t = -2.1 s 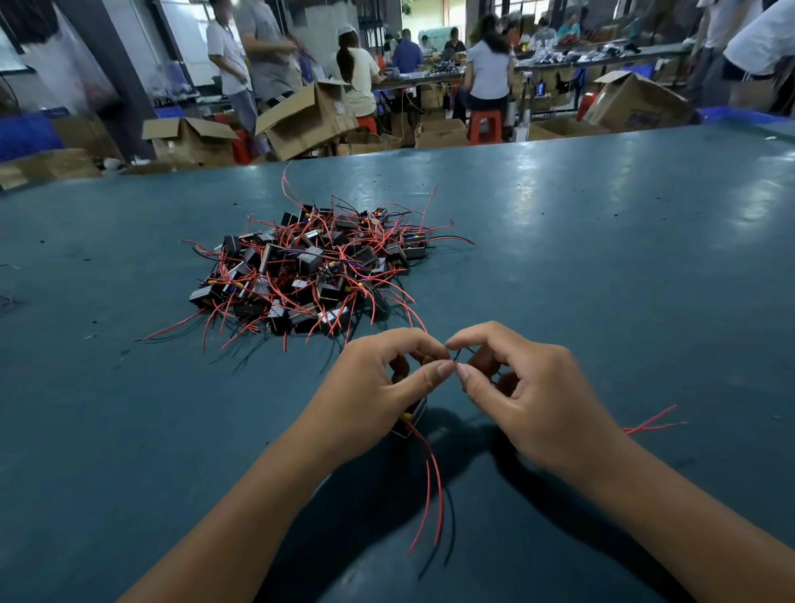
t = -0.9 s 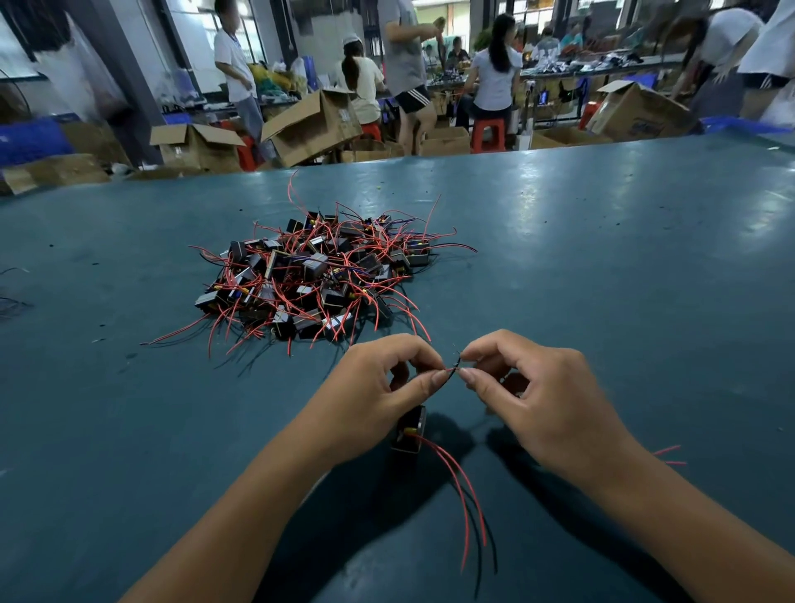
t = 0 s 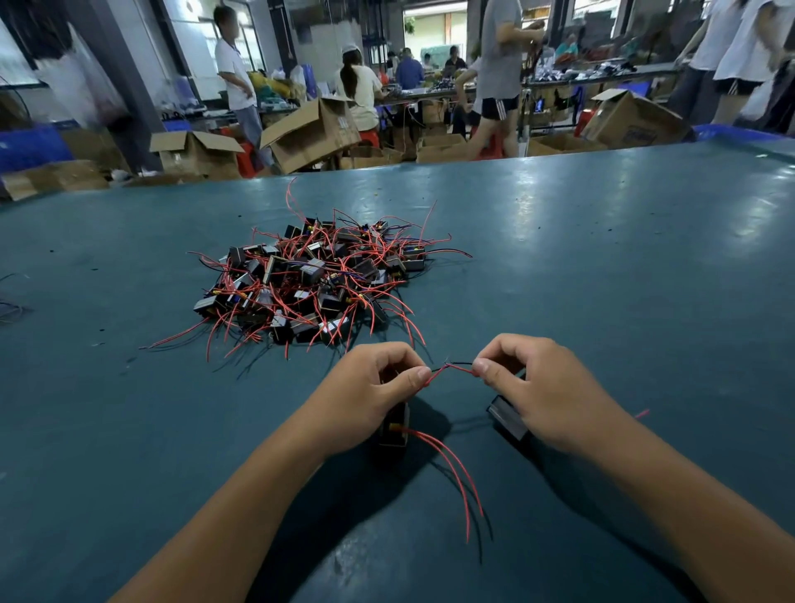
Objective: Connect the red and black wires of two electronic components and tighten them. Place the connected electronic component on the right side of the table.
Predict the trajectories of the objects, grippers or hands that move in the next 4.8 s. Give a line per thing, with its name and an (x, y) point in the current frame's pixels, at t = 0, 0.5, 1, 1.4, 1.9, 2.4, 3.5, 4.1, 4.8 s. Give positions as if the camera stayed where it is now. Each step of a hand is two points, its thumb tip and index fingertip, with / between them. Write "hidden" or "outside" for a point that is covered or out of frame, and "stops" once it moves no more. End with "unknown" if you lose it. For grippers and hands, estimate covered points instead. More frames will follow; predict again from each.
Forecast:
black module with red and black wires: (394, 425) (408, 414) (433, 396) (436, 405) (429, 402) (443, 411) (452, 378) (477, 363) (571, 255)
black module with red and black wires: (508, 418) (504, 414) (500, 384) (494, 393) (495, 391) (491, 389) (472, 371) hidden hidden
left hand: (431, 369)/(424, 387) (433, 428)/(413, 402) (433, 393)/(434, 391) (446, 404)/(429, 390) (444, 405)/(426, 388) (427, 400)/(438, 381) (461, 402)/(450, 356) (482, 405)/(467, 335) (448, 369)/(457, 345)
right hand: (473, 360)/(480, 378) (491, 415)/(505, 402) (478, 391)/(490, 373) (471, 398)/(484, 378) (470, 396)/(483, 377) (465, 393)/(481, 372) (474, 373)/(471, 365) (476, 366)/(485, 352) (572, 269)/(591, 243)

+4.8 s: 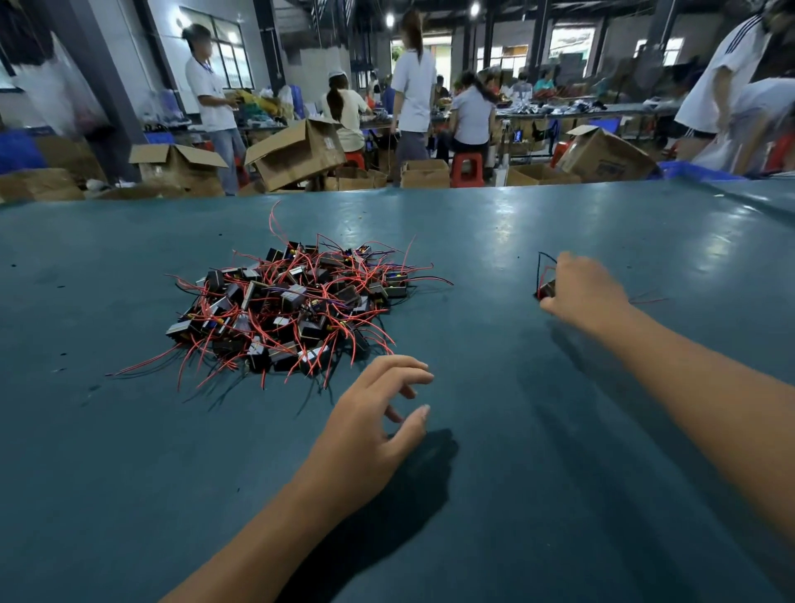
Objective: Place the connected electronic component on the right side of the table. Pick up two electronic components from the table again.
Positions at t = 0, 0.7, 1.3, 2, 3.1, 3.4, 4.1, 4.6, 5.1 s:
black module with red and black wires: (545, 292) (573, 290) stops
black module with red and black wires: hidden hidden (394, 278) (438, 340) (437, 388) (430, 398) (441, 409) (449, 406) (442, 400)
left hand: (426, 406)/(435, 381) (398, 390)/(406, 379) (391, 383)/(396, 379) (233, 139)/(236, 142) (431, 403)/(427, 401) (429, 410)/(427, 410) (443, 417)/(454, 404) (439, 405)/(462, 386) (430, 390)/(455, 379)
right hand: (547, 302)/(565, 278) (388, 270)/(391, 278) (386, 282)/(396, 275) (446, 330)/(443, 327) (444, 402)/(432, 370) (438, 411)/(423, 373) (448, 397)/(449, 385) (461, 387)/(461, 385) (463, 397)/(474, 395)

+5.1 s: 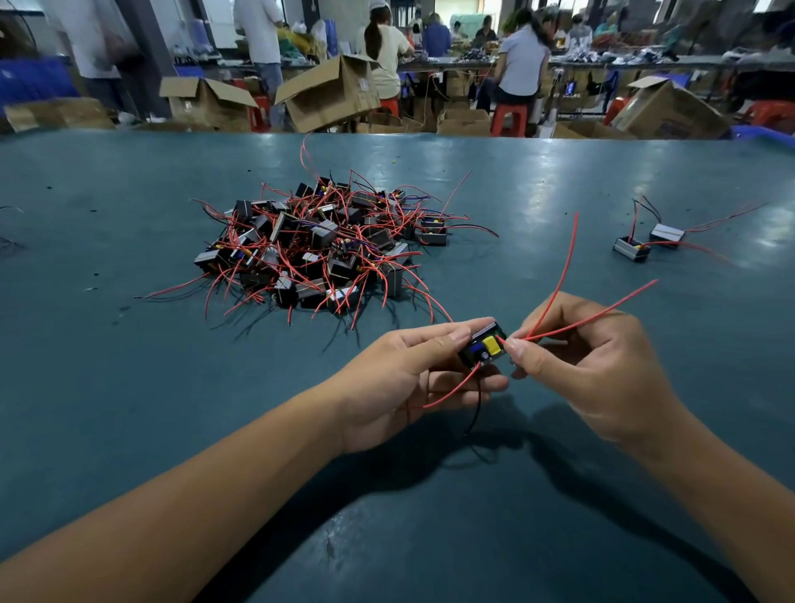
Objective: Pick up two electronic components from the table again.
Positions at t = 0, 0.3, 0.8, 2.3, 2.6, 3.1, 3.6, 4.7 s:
black module with red and black wires: (483, 346) (481, 350) (470, 362) (476, 365) (460, 351) (448, 344) (454, 355) (451, 364)
left hand: (470, 333)/(498, 326) (476, 357)/(494, 331) (478, 366)/(486, 366) (481, 363)/(483, 372) (466, 346)/(466, 354) (452, 338)/(454, 338) (458, 354)/(455, 346) (458, 359)/(477, 356)
right hand: (508, 343)/(520, 343) (499, 348)/(511, 349) (486, 360)/(494, 358) (528, 316)/(531, 325) (542, 293)/(526, 302) (491, 351)/(494, 338) (476, 350)/(486, 359) (506, 335)/(497, 321)

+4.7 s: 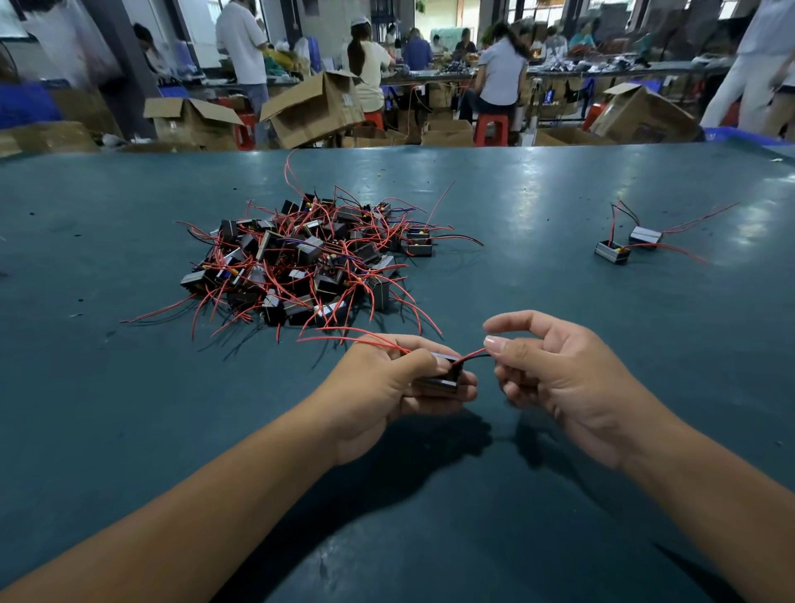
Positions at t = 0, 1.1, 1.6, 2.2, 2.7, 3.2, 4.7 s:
black module with red and black wires: (437, 375) (444, 376) (455, 381) (452, 408) (411, 388) (365, 372) (365, 372)
left hand: (445, 369)/(462, 366) (441, 379)/(469, 367) (455, 378)/(468, 368) (420, 323)/(419, 311) (430, 396)/(431, 381) (405, 375)/(395, 367) (401, 376)/(396, 366)
right hand: (488, 344)/(480, 330) (499, 329)/(482, 336) (501, 329)/(488, 340) (483, 355)/(477, 370) (476, 327)/(489, 306) (385, 236)/(376, 241) (504, 334)/(505, 353)

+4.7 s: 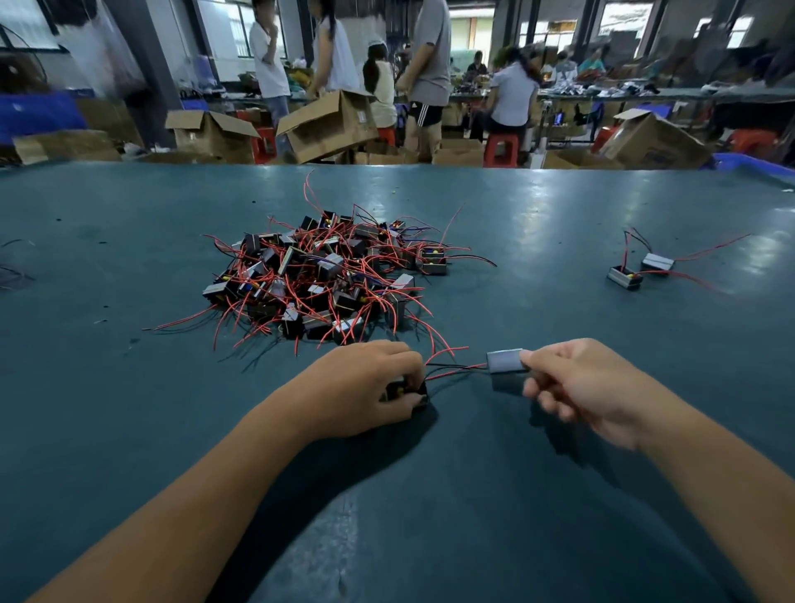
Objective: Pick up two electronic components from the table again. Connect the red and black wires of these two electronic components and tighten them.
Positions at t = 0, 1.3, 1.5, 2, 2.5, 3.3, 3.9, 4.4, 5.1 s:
black module with red and black wires: (507, 362) (540, 400) (540, 400) (540, 400) (540, 400) (540, 400) (541, 397) (547, 402) (548, 404)
left hand: (419, 395)/(415, 386) (409, 364)/(414, 354) (392, 347)/(409, 340) (399, 354)/(415, 358) (386, 332)/(402, 334) (399, 345)/(415, 351) (410, 360)/(425, 362) (400, 358)/(419, 358) (396, 348)/(418, 347)
right hand: (522, 358)/(523, 377) (537, 321)/(526, 320) (553, 293)/(545, 294) (561, 294)/(551, 296) (527, 324)/(508, 338) (515, 339)/(511, 351) (517, 363)/(522, 374) (524, 363)/(521, 372) (528, 338)/(515, 334)

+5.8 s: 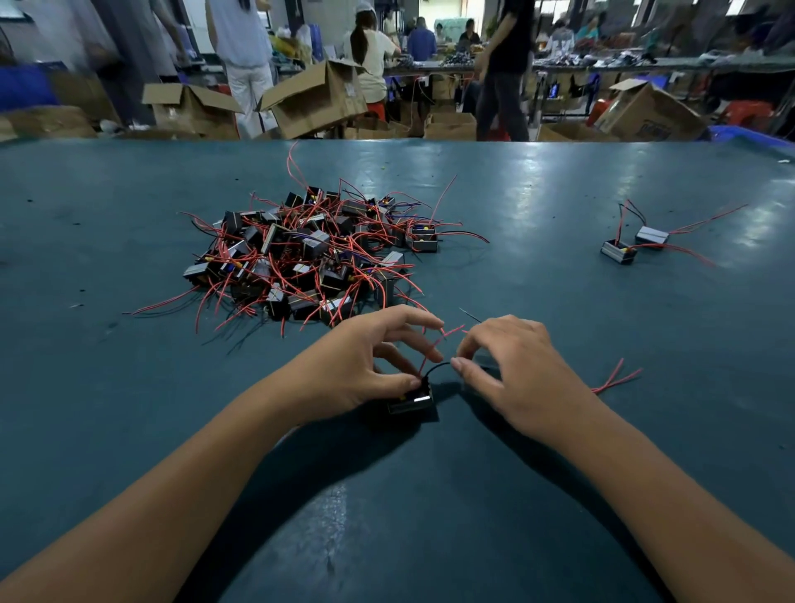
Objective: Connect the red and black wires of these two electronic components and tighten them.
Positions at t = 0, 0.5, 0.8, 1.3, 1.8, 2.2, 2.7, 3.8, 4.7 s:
black module with red and black wires: (409, 398) (414, 400) (418, 407) (413, 397) (403, 379) hidden hidden hidden hidden
left hand: (415, 382)/(440, 331) (419, 392)/(448, 382) (420, 395)/(443, 377) (428, 409)/(441, 391) (450, 388)/(453, 359) (444, 351)/(442, 351) (436, 340)/(433, 351) stops
right hand: (452, 359)/(462, 363) (460, 351)/(483, 352) (526, 307)/(518, 309) (495, 346)/(501, 342) (481, 345)/(487, 343) (477, 346)/(480, 348) (467, 340)/(465, 351) (466, 346)/(471, 352) (456, 339)/(450, 343)

